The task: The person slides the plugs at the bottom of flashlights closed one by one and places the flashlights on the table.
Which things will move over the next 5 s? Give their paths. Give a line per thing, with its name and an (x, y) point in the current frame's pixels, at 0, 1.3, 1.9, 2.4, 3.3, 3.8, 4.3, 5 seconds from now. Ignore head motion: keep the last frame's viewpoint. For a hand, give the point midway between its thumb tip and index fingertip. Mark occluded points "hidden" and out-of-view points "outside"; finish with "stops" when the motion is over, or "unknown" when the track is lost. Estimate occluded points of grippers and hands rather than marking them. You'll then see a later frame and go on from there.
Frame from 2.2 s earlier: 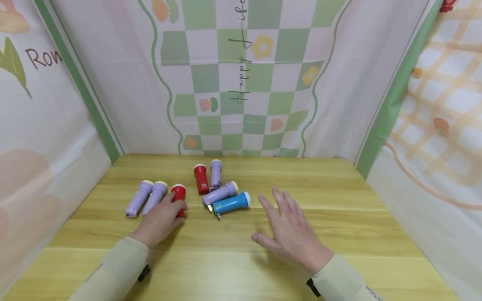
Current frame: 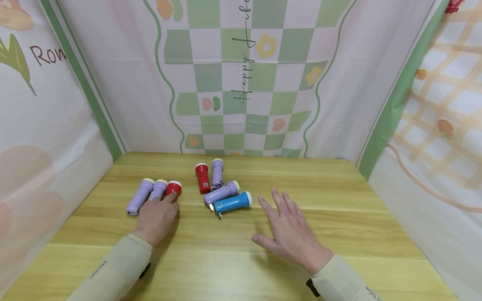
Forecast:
left hand: (184, 209) (214, 197) (228, 196) (227, 198) (226, 196) (222, 199) (222, 195) (224, 193)

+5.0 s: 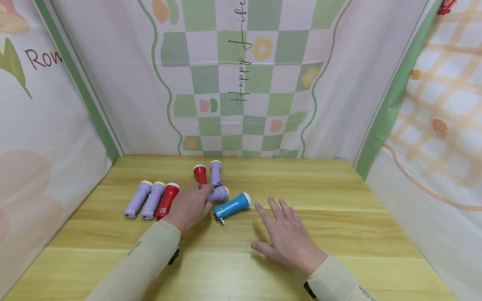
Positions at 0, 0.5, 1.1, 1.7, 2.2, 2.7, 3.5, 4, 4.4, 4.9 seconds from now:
purple flashlight: (215, 195) (216, 198) (215, 198) (215, 198) (214, 192) (213, 189) (221, 203) (225, 210) (228, 213) (231, 218)
left hand: (221, 194) (228, 197) (232, 201) (228, 201) (225, 192) (224, 189) (231, 191) (236, 202) (241, 204) (246, 211)

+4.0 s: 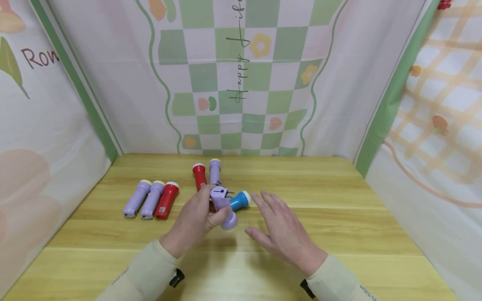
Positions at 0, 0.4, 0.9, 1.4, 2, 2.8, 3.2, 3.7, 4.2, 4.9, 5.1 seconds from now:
purple flashlight: (224, 208) (227, 211) (230, 217) (235, 223) (237, 227) (237, 228) stops
left hand: (235, 201) (240, 203) (245, 210) (252, 216) (256, 223) (257, 225) (257, 225) (257, 226) stops
right hand: (258, 211) (260, 208) (260, 207) (259, 208) (255, 216) (254, 219) (254, 222) (254, 224) (254, 226) stops

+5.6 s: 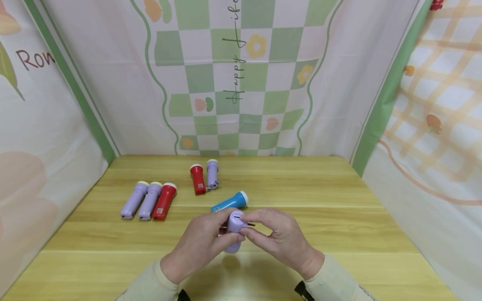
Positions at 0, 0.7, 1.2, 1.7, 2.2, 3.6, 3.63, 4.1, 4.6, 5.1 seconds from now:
purple flashlight: (234, 231) (234, 231) (233, 232) (233, 233) (233, 233) (231, 231) (231, 231) (233, 226) (231, 223) (226, 219)
left hand: (253, 227) (254, 228) (253, 229) (252, 231) (252, 230) (251, 230) (251, 229) (251, 224) (248, 223) (241, 220)

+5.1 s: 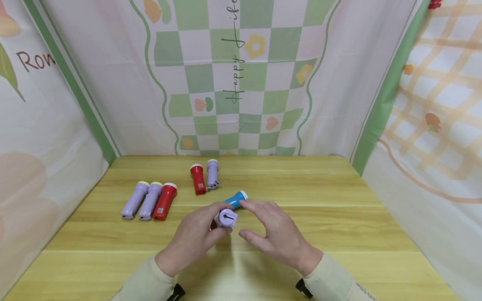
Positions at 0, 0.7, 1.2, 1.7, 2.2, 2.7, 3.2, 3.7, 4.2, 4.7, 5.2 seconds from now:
purple flashlight: (226, 218) (218, 213) (213, 212) (208, 205) (200, 201) (193, 203) (189, 202) (187, 202) (186, 201) (184, 200) (183, 196)
left hand: (242, 219) (234, 212) (231, 212) (224, 206) (219, 210) (214, 216) (209, 216) (206, 216) (203, 214) (197, 209) (192, 204)

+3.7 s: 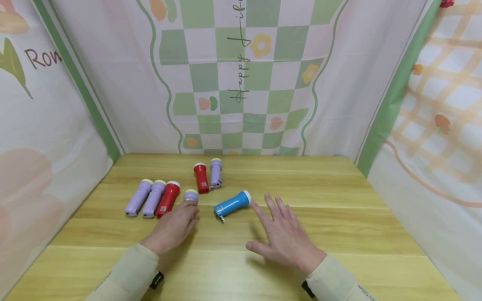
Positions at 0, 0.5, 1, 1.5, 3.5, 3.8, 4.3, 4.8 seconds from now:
purple flashlight: (190, 201) (189, 200) (187, 199) (186, 195) (185, 192) (187, 187) hidden hidden
left hand: (208, 216) (206, 213) (199, 208) (195, 203) (196, 205) (202, 199) (212, 188) (216, 190)

